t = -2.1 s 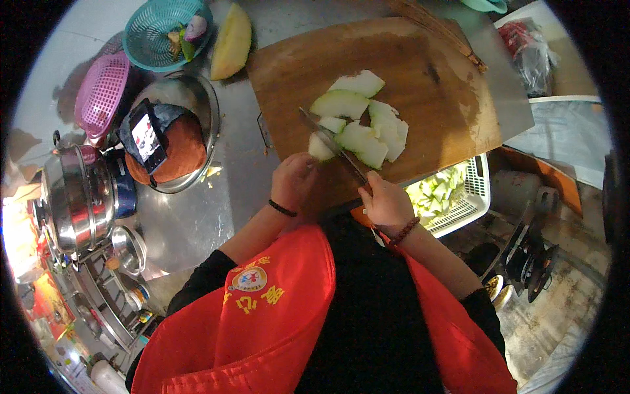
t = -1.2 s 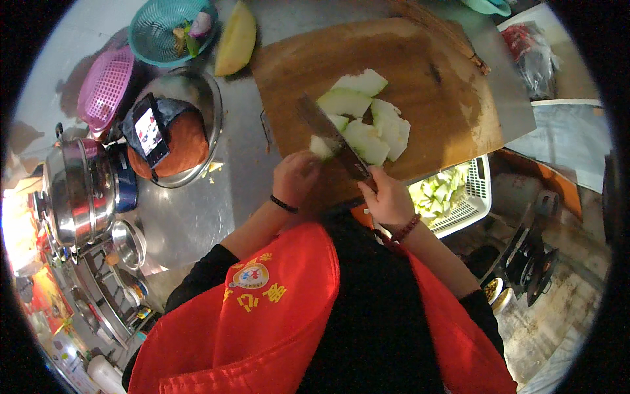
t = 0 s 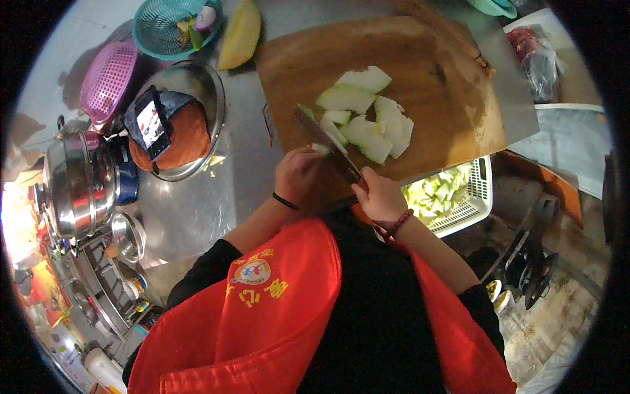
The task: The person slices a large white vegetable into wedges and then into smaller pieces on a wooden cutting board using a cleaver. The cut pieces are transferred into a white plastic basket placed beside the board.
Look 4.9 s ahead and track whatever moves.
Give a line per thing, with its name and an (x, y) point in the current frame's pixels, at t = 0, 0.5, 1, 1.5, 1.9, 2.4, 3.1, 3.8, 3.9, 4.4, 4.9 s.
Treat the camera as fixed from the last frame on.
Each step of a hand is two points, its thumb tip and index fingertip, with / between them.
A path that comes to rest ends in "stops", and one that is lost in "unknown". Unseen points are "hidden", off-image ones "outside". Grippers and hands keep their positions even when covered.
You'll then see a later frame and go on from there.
steel cleaver: (328, 144) (358, 117) (344, 147) (328, 152) (342, 146) (360, 174) (409, 168) (403, 176) (400, 178) (392, 185) (390, 176)
short winter melon wedge: (368, 139) (368, 139) (368, 139) (368, 139) (368, 139) (368, 139) (368, 139) (368, 139) (375, 143) (366, 137) (372, 123)
bunch of small winter melon pieces: (323, 146) (328, 144) (315, 148) (316, 145) (311, 153) (311, 153) (337, 143) (357, 146) (356, 151) (307, 112) (302, 117)
left hand: (317, 162)/(317, 157) (320, 159)/(318, 144) (311, 164)/(306, 151) (306, 164)/(304, 158) (285, 144)/(281, 135) (340, 198)/(353, 179) (329, 143)/(337, 133) (349, 146)/(359, 134) (352, 140)/(362, 126) (317, 122)/(314, 112) (304, 123)/(298, 112)
right hand: (353, 186)/(363, 178) (380, 178)/(388, 167) (371, 193)/(377, 186) (360, 192)/(367, 183) (386, 189)/(387, 177) (390, 204)/(392, 197) (411, 222)/(416, 213) (406, 229)/(412, 221) (401, 231)/(408, 224) (400, 238)/(407, 227) (402, 223)/(403, 223)

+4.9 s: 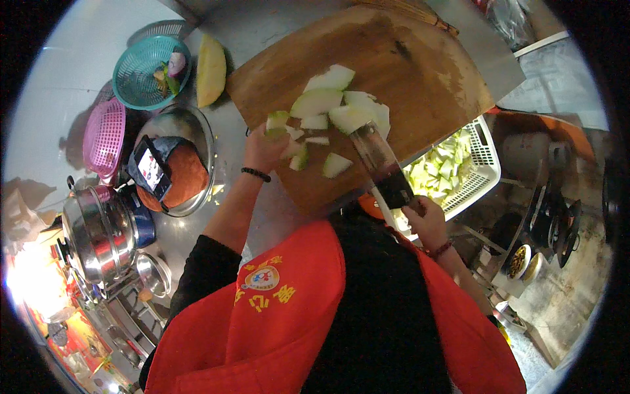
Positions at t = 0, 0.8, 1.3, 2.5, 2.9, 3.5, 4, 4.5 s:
steel cleaver: (381, 165) (368, 168) (375, 168) (349, 162) (357, 168) (447, 204) (454, 209) (459, 193)
curved winter melon slice: (316, 102) (316, 102) (316, 102) (316, 102) (316, 102) (316, 102) (316, 102) (341, 115)
bunch of small winter melon pieces: (285, 131) (288, 144) (317, 140) (329, 151) (339, 161) hidden hidden hidden
left hand: (286, 137)/(279, 127) (284, 154)/(278, 136) (320, 147)/(317, 120) (342, 173)/(323, 137) (351, 181)/(343, 150) (438, 207)/(453, 186) (438, 211)/(444, 178) (334, 114)/(343, 93)
right hand: (403, 209)/(406, 209) (394, 213)/(400, 208) (396, 211)/(399, 214) (356, 201)/(357, 202) (362, 207)/(361, 208) (432, 233)/(430, 235) (435, 245)/(436, 247) (439, 234)/(443, 232)

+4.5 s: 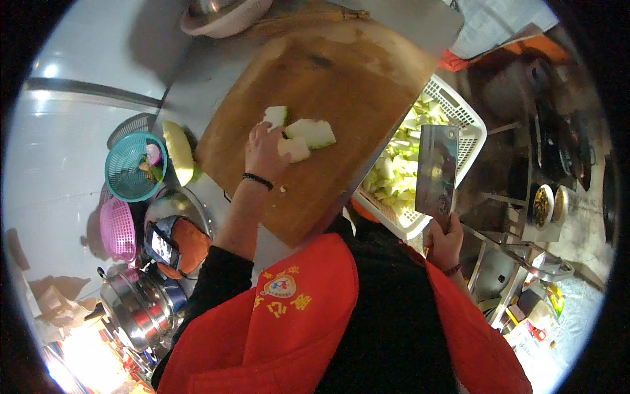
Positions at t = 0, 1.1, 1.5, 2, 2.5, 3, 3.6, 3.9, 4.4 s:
steel cleaver: (437, 171) (403, 163) (355, 135) (343, 151) (327, 158) (396, 138) (442, 144) (420, 144) (408, 142)
curved winter melon slice: (291, 150) (254, 159) (254, 159) (254, 159) (254, 159) (254, 159) (254, 159) (266, 161) (267, 125)
broad jagged winter melon slice: (311, 133) (319, 135) (328, 147) (325, 150) (326, 149) (343, 140) hidden hidden hidden
left hand: (286, 151)/(285, 129) (306, 157)/(311, 127) (323, 171)/(313, 142) (318, 170)/(308, 151) (317, 174)/(304, 157) (353, 162)/(340, 130) (319, 151)/(309, 131) (270, 169)/(262, 153) (281, 137)/(268, 122)
right hand: (431, 221)/(436, 217) (410, 215)/(413, 206) (392, 177)/(393, 160) (377, 187)/(383, 179) (358, 197)/(368, 190) (407, 194)/(411, 184) (442, 196)/(444, 194) (428, 194)/(430, 192) (419, 192)/(423, 183)

